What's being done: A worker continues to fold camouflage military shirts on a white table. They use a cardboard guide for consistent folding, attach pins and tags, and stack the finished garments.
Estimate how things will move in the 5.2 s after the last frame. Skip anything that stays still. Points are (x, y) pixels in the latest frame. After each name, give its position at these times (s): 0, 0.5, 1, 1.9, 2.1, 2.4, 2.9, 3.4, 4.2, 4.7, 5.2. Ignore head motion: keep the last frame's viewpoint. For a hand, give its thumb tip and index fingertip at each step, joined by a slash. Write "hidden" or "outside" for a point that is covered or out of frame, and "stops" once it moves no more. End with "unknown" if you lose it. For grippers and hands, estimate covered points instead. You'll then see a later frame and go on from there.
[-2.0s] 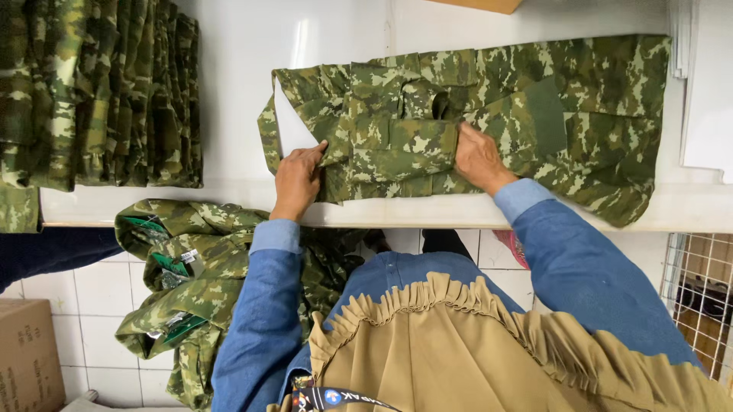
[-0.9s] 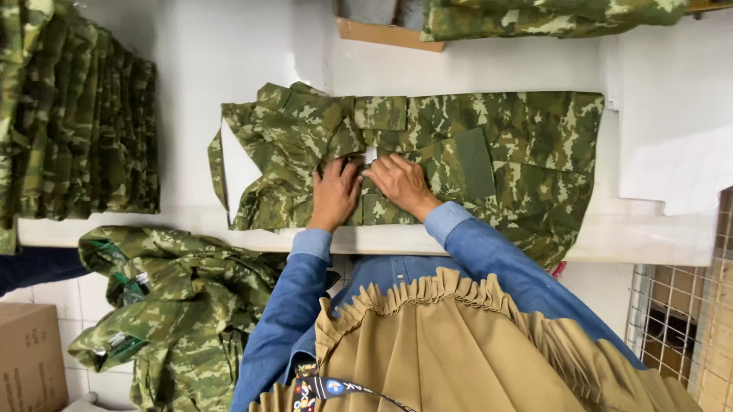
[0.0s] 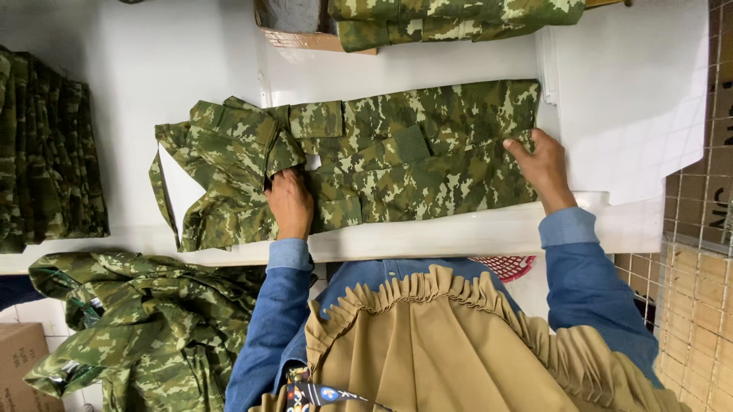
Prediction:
camouflage shirt: (349, 162) (346, 175) (339, 170) (329, 172) (306, 171) (298, 170) (259, 161) (275, 162) (262, 159) (257, 161) (272, 162)
left hand: (300, 183)/(295, 184) (295, 193)/(291, 198) (289, 189)/(281, 183) (288, 195)/(284, 179) (292, 191)/(289, 179) (298, 198)/(293, 179) (299, 202)/(293, 176) (210, 213)/(207, 215) (197, 213)/(194, 212) (187, 203)/(191, 211) (185, 194)/(185, 191)
right hand: (508, 140)/(529, 153) (518, 155)/(529, 171) (501, 129)/(516, 142) (368, 169)/(388, 118) (259, 188)/(216, 156) (242, 161)/(236, 128) (210, 146)/(183, 148) (240, 158)/(238, 157) (218, 146)/(210, 138) (182, 180)/(186, 168) (208, 193)/(204, 187)

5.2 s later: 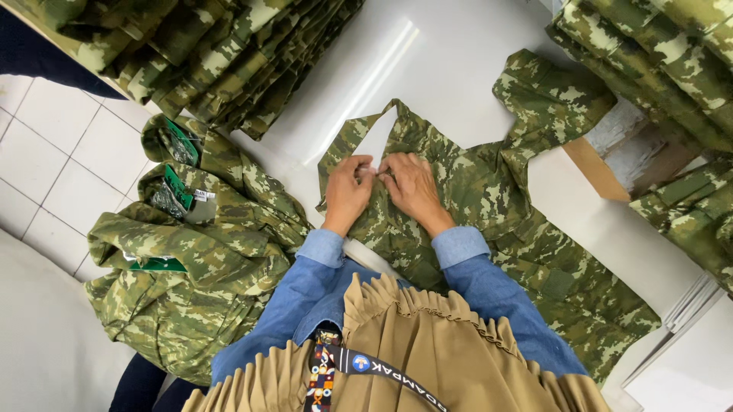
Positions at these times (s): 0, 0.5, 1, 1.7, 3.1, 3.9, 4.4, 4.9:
camouflage shirt: (479, 220) (484, 219) (493, 242) (489, 236) (460, 216) (468, 204) (482, 217) (499, 246)
left hand: (375, 174)/(372, 168) (377, 178)/(369, 183) (373, 184)/(366, 184) (367, 178)/(364, 178) (369, 183)/(365, 176) (352, 210)/(336, 183) (415, 244)/(418, 213) (458, 260)/(464, 222)
right hand: (385, 184)/(387, 177) (390, 180)/(392, 179) (464, 174)/(465, 166) (621, 214)/(648, 227) (375, 168)/(375, 170) (384, 158)/(378, 123) (529, 110)/(552, 84) (534, 150)/(525, 132)

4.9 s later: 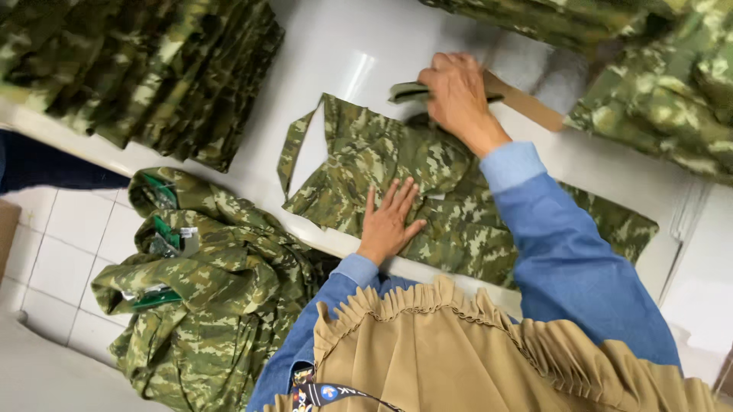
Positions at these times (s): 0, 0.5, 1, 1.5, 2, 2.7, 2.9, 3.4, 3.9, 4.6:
camouflage shirt: (452, 200) (466, 203) (479, 205) (469, 199) (486, 205) (481, 202) (467, 198) (466, 194) (471, 202) (461, 196)
left hand: (426, 227)/(419, 191) (406, 215)/(398, 214) (396, 180)/(406, 173) (409, 186)/(400, 177) (459, 188)/(460, 158) (528, 282)/(495, 229) (473, 231)/(467, 232) (481, 272)/(473, 269) (440, 221)/(438, 190) (421, 231)/(414, 225)
right hand: (446, 103)/(432, 90) (577, 294)/(586, 288) (585, 253)/(588, 258) (562, 237)/(573, 240) (555, 225)/(581, 202) (526, 229)/(536, 211) (506, 189)/(517, 168) (497, 186)/(507, 173) (615, 235)/(663, 226) (549, 233)/(556, 228)

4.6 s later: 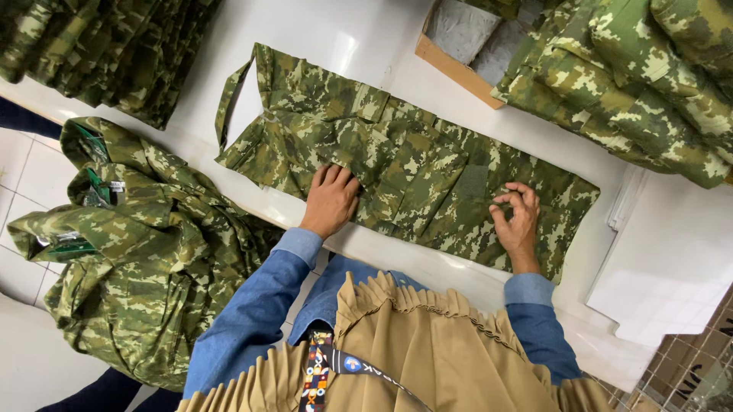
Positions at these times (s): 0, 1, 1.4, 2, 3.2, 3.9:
camouflage shirt: (403, 167) (411, 155) (409, 153) (412, 156) (416, 154) (420, 159)
left hand: (359, 199)/(353, 193) (367, 177)/(359, 163) (366, 180)/(356, 163) (366, 175)/(365, 150) (371, 166)/(372, 152) (387, 152)/(382, 124)
right hand: (490, 211)/(497, 207) (404, 126)/(397, 120) (391, 133)/(394, 116) (395, 131)/(385, 132) (389, 125)/(392, 122) (385, 160)/(373, 137)

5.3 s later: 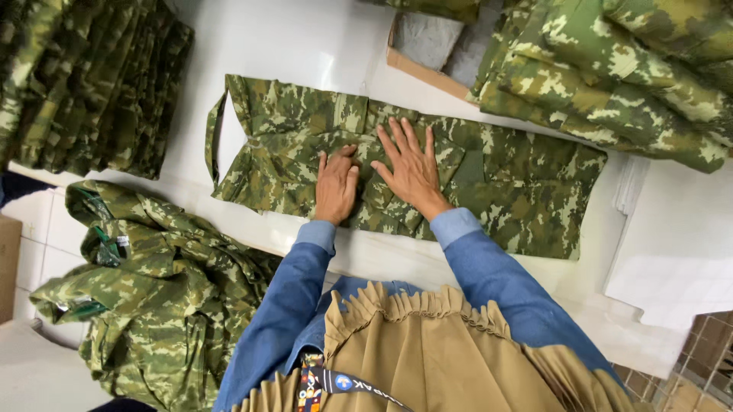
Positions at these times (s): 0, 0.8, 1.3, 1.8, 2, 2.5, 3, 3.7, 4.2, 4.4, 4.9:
camouflage shirt: (403, 172) (398, 196) (281, 159) (411, 188) (380, 182) (395, 185) (392, 188) (313, 157) (282, 152) (301, 147) (305, 135)
left hand: (355, 171)/(357, 173) (369, 208)/(380, 186) (327, 190)/(341, 178) (354, 210)/(367, 185) (355, 207)/(367, 184) (382, 223)/(373, 226) (384, 211)/(367, 163) (340, 192)/(314, 162) (313, 176)/(293, 169) (343, 200)/(334, 188) (325, 241)/(309, 231)
right hand: (374, 164)/(380, 131) (559, 254)/(581, 251) (160, 121)/(195, 132) (649, 239)/(630, 246) (619, 268)/(619, 267) (415, 250)/(408, 222) (540, 235)/(605, 239) (323, 169)/(327, 131) (254, 110)/(253, 87) (375, 113)/(382, 119) (395, 153)/(407, 178)

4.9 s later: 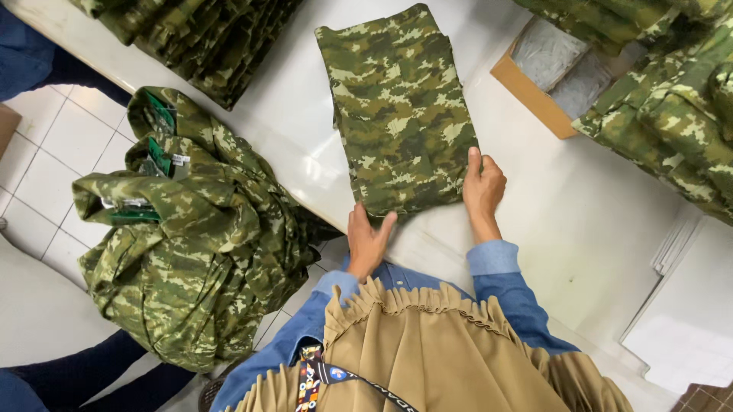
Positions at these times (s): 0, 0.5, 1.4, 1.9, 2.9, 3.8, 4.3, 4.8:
camouflage shirt: (399, 114) (419, 150) (439, 173) (442, 177) (446, 183) (447, 188) (445, 188) (441, 184)
left hand: (386, 220)/(366, 208) (368, 210)/(362, 226) (398, 129)/(401, 131) (402, 161)/(390, 150) (447, 165)/(431, 146) (466, 129)/(435, 146) (464, 132)/(407, 158) (407, 130)/(397, 131)
right hand: (478, 158)/(479, 185) (472, 216)/(483, 238) (506, 137)/(507, 134) (423, 151)/(439, 121) (443, 158)/(448, 123) (444, 177)/(459, 177) (448, 160)/(473, 163) (460, 148)/(476, 159)

